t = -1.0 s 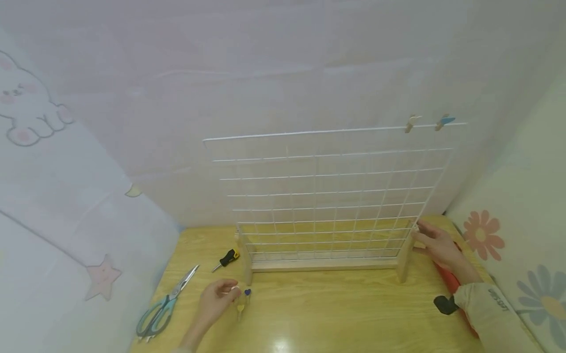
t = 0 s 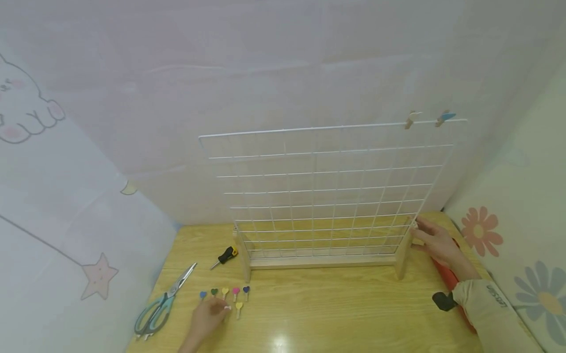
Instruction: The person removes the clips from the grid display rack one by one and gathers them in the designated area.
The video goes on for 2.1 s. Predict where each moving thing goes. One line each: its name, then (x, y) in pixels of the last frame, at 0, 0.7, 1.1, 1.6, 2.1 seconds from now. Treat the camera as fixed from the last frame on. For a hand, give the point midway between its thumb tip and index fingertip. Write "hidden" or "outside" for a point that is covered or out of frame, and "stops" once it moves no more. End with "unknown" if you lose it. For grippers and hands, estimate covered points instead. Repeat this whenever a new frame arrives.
left hand: (221, 307) (220, 306) (215, 301) (235, 274) (259, 244)

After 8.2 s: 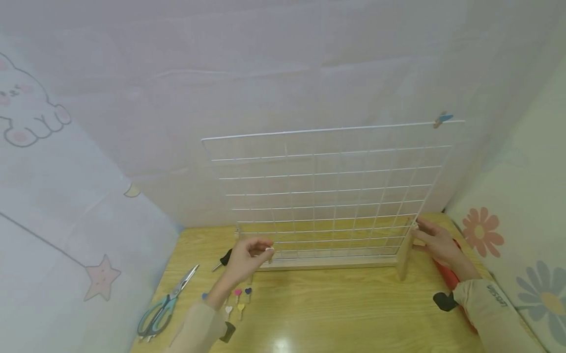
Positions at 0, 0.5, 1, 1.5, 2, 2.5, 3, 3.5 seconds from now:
white heart wooden clip: (270, 252) (242, 278) (222, 298) (219, 311) (218, 312) (217, 311) (217, 311) hidden
left hand: (265, 250) (237, 277) (217, 297) (211, 309) (210, 310) (209, 305) (225, 280) (277, 251)

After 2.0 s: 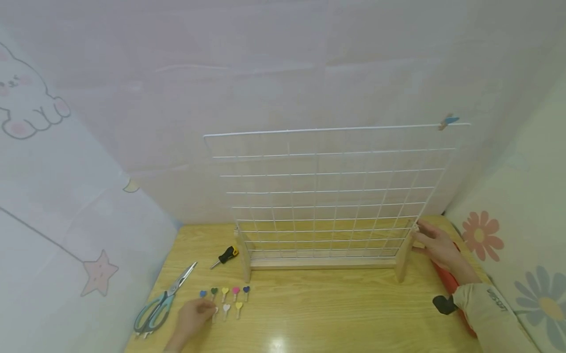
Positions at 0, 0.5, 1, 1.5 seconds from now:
left hand: (207, 308) (206, 303) (223, 278) (276, 250)

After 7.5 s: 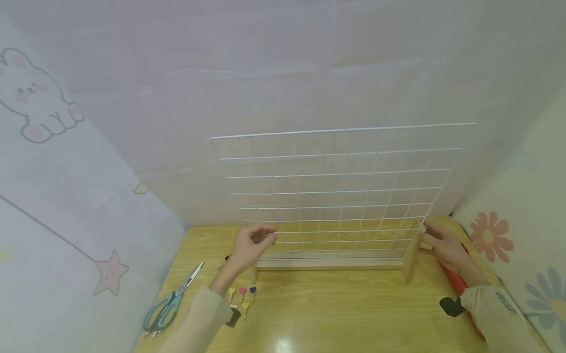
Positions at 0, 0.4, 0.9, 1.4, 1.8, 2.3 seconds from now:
light blue heart wooden clip: (277, 233) (257, 254) (227, 284) (207, 301) (210, 308) (211, 308)
left hand: (269, 235) (251, 254) (220, 282) (198, 302) (200, 310) (201, 308)

